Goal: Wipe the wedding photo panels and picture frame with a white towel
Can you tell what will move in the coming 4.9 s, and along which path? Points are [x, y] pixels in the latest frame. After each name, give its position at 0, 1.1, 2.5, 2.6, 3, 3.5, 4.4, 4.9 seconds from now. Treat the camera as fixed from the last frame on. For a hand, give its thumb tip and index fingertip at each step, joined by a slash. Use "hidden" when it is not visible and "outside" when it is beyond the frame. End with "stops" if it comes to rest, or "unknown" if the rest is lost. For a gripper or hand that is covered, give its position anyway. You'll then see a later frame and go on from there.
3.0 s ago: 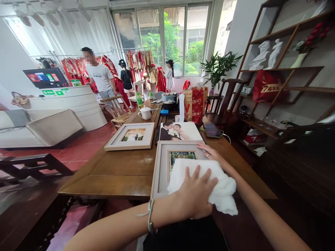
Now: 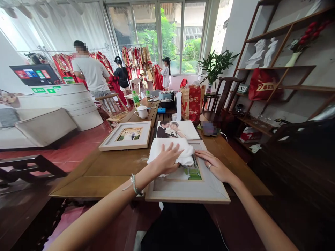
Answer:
white towel: [171, 153] [166, 186] [197, 189] [190, 175] [180, 153] [176, 177] [162, 146] [166, 198]
left hand: [177, 164]/[183, 151] [166, 212]/[183, 181] [208, 218]/[212, 185] [200, 196]/[202, 171] [188, 166]/[195, 149] [182, 198]/[195, 173] [163, 157]/[164, 142] [165, 231]/[172, 186]

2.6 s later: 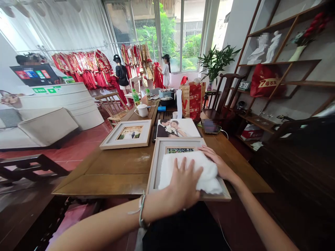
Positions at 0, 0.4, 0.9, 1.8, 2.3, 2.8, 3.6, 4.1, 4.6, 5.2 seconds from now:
white towel: [189, 173] [180, 151] [176, 175] [161, 144] [166, 195] [166, 144] [166, 155] [169, 179] [193, 187] [176, 156]
left hand: [200, 194]/[202, 168] [188, 164]/[195, 147] [182, 196]/[195, 170] [163, 155]/[164, 140] [165, 228]/[171, 184] [169, 155]/[174, 139] [167, 169]/[175, 148] [173, 199]/[182, 174] [206, 208]/[218, 176] [181, 168]/[192, 154]

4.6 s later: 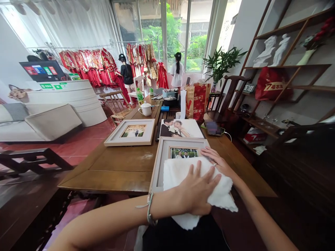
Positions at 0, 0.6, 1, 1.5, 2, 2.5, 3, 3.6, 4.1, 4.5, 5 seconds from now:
white towel: [197, 187] [180, 156] [188, 146] [202, 196] [173, 151] [186, 176] [179, 165] [167, 153] [169, 176] [164, 160] [183, 155]
left hand: [209, 208]/[222, 177] [184, 168]/[196, 154] [193, 154]/[201, 142] [209, 225]/[221, 193] [178, 162]/[184, 147] [195, 195]/[201, 173] [186, 180]/[192, 162] [174, 163]/[178, 145] [181, 195]/[188, 175] [164, 175]/[178, 154] [192, 165]/[198, 152]

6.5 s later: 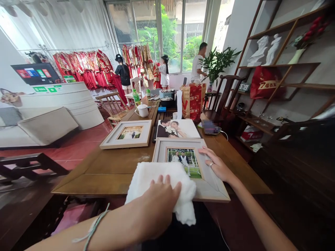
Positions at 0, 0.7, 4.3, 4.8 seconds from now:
white towel: [161, 190] [175, 187] [111, 175] [111, 175]
framed wedding photo with green garden: [185, 164] [183, 164] [129, 132] [129, 132]
framed wedding photo with golden floral arch: [129, 133] [129, 133] hidden [142, 139]
left hand: [164, 212]/[181, 186] [176, 206]/[196, 192] unknown

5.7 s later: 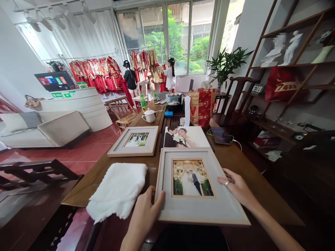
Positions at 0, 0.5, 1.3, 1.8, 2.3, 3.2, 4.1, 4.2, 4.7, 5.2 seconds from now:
white towel: [118, 189] [118, 189] [118, 189] [118, 189] [118, 189] [155, 160] [174, 185] [173, 168] [176, 219] [180, 201]
left hand: [165, 192]/[159, 199] [163, 192]/[157, 202] [165, 193]/[159, 189] [165, 193]/[161, 186] [157, 203]/[153, 189] [152, 174]/[157, 163] [176, 205]/[191, 177] [177, 180]/[187, 159] [177, 250]/[192, 205] [187, 229]/[197, 191]
right hand: [219, 178]/[214, 169] [220, 178]/[217, 170] [216, 171]/[206, 160] [216, 170]/[204, 160] [216, 170]/[205, 159] [216, 171]/[204, 161] [215, 170]/[204, 160] [215, 170]/[205, 160] [216, 170]/[204, 160] [216, 176]/[207, 164]

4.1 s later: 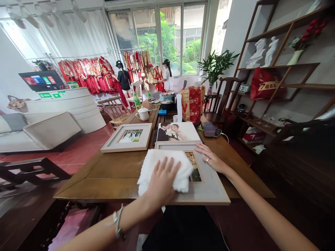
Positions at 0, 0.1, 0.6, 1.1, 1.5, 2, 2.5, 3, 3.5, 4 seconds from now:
white towel: [165, 172] [164, 158] [166, 201] [171, 186] [168, 157] [175, 192] [169, 155] [167, 177] [169, 173] [170, 155]
left hand: [167, 189]/[180, 164] [167, 168]/[176, 149] [167, 225]/[181, 187] [176, 208]/[185, 176] [175, 162]/[179, 147] [183, 212]/[189, 183] [178, 166]/[180, 149] [171, 196]/[182, 169] [173, 190]/[183, 167] [175, 167]/[182, 149]

